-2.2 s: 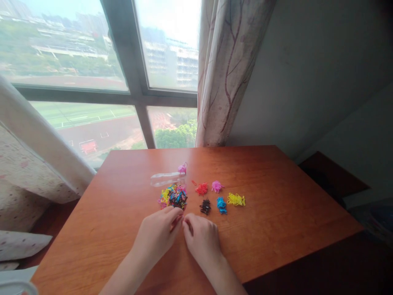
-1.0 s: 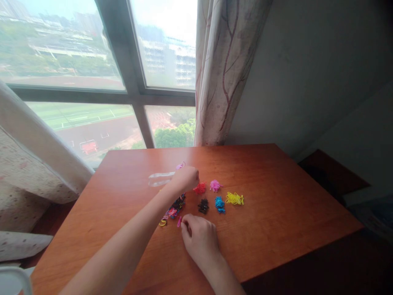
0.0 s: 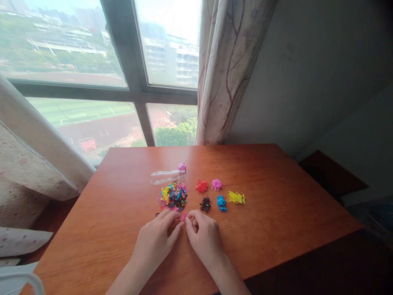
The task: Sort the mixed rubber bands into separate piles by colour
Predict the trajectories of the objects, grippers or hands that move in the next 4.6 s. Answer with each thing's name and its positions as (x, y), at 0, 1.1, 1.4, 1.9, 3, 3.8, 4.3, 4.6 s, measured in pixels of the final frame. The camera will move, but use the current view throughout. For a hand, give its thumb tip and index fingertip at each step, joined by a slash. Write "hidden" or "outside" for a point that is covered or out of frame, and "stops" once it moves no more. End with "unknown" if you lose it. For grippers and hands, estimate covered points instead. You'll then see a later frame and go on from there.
red rubber band: (185, 217) (200, 193) (202, 185) hidden hidden hidden hidden hidden
pinkish-red rubber band: (182, 219) (182, 219) (182, 220) (183, 222) (206, 188) hidden hidden hidden
left hand: (179, 222)/(180, 222) (177, 224)/(178, 229) (176, 224)/(178, 229) (177, 225)/(178, 230) (206, 189)/(205, 192) (164, 207)/(167, 203) (164, 218)/(167, 220) (169, 218)/(173, 219)
right hand: (191, 219)/(187, 222) (203, 196)/(201, 199) (206, 187)/(204, 189) (193, 218)/(188, 219) (191, 224)/(188, 226) (190, 223)/(185, 225) (189, 221)/(186, 215) (186, 216)/(186, 199)

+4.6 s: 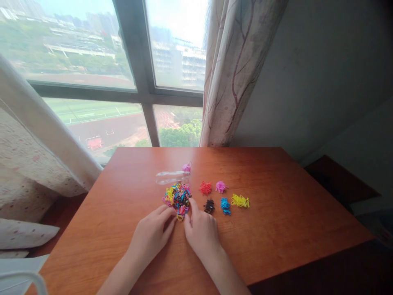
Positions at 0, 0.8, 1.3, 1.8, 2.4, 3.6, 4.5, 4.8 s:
black rubber band: hidden hidden (184, 227) (185, 225) (186, 224) (208, 212) hidden hidden
left hand: (173, 218)/(177, 219) (168, 218)/(169, 220) (174, 227)/(180, 221) (172, 222)/(179, 214) (173, 226)/(181, 226) (172, 226)/(179, 226) (202, 207)/(204, 209) (186, 205)/(189, 206)
right hand: (190, 217)/(190, 200) (192, 225)/(184, 220) (192, 228)/(187, 229) (192, 227)/(189, 228) (192, 227)/(189, 229) (212, 216)/(208, 217) (199, 228)/(196, 233) (198, 228)/(193, 231)

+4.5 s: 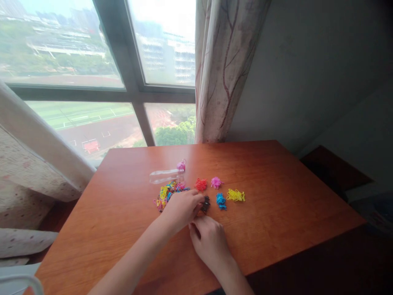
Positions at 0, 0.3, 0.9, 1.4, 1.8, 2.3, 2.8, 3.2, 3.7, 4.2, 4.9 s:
blue rubber band: (179, 220) (179, 220) (179, 219) (182, 217) (188, 214) (223, 206) hidden hidden hidden hidden hidden
red rubber band: hidden hidden hidden hidden hidden (162, 224) (162, 224) (162, 226) (187, 193) (200, 183) hidden
left hand: (198, 204)/(200, 206) (181, 203)/(184, 204) (162, 226)/(166, 222) (164, 225)/(168, 222) (164, 225)/(168, 224) (156, 221)/(159, 220) (159, 224)/(162, 221) (159, 230)/(160, 232) (185, 197)/(187, 198) (197, 184)/(198, 186) (166, 220)/(169, 220)
right hand: (195, 225)/(192, 230) (194, 225)/(189, 228) (185, 223)/(183, 224) (188, 219)/(184, 221) (195, 217)/(192, 220) (227, 208)/(225, 210) (208, 216)/(204, 218) (190, 229)/(187, 235) stops

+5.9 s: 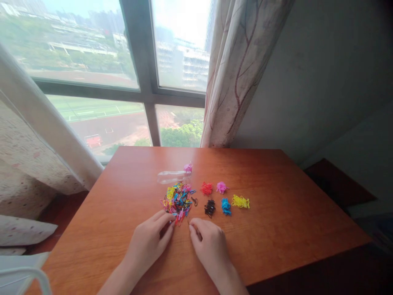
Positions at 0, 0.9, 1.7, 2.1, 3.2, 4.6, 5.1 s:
red rubber band: hidden hidden (176, 220) (176, 220) (209, 187) hidden hidden
left hand: (172, 224)/(177, 223) (172, 225)/(177, 225) (173, 225)/(176, 223) (172, 225)/(176, 223) (204, 188)/(206, 189) (212, 188)/(213, 190) (199, 186)/(200, 189)
right hand: (196, 226)/(191, 231) (205, 221)/(200, 222) (192, 232)/(188, 235) stops

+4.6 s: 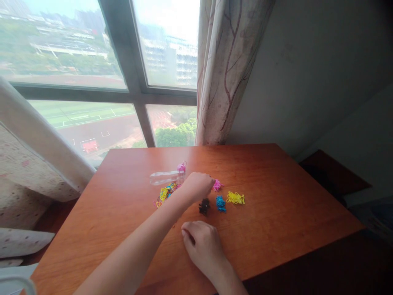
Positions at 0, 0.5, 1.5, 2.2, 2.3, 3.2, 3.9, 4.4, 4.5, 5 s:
red rubber band: hidden hidden (177, 222) (202, 188) (202, 189) hidden hidden hidden hidden hidden
pink rubber band: hidden hidden hidden hidden hidden (162, 224) (163, 224) (188, 206) (205, 198) (217, 182)
left hand: (206, 187)/(207, 189) (192, 186)/(194, 188) (167, 222)/(167, 224) (166, 222)/(167, 225) (166, 222)/(167, 225) (158, 225)/(162, 221) (161, 226)/(164, 225) (182, 210)/(185, 211) (194, 199)/(197, 202) (214, 184)/(215, 183)
right hand: (188, 231)/(183, 235) (188, 232)/(182, 235) (182, 228)/(179, 232) (206, 188)/(205, 192) (206, 190)/(205, 192) (185, 229)/(182, 234) stops

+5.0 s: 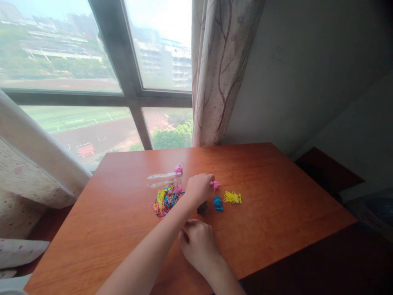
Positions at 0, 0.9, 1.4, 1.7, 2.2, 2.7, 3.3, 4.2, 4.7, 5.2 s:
red rubber band: hidden hidden hidden hidden (178, 217) (184, 219) (197, 194) hidden hidden hidden
left hand: (211, 184)/(212, 183) (159, 225)/(161, 225) (165, 228)/(169, 226) stops
right hand: (185, 232)/(181, 234) (183, 229)/(179, 233) (179, 228)/(178, 227) (181, 223)/(178, 224) (183, 221)/(180, 225) (187, 223)/(184, 226) (200, 198)/(198, 199) (189, 224)/(186, 230) (188, 228)/(184, 233) (187, 229)/(183, 233)

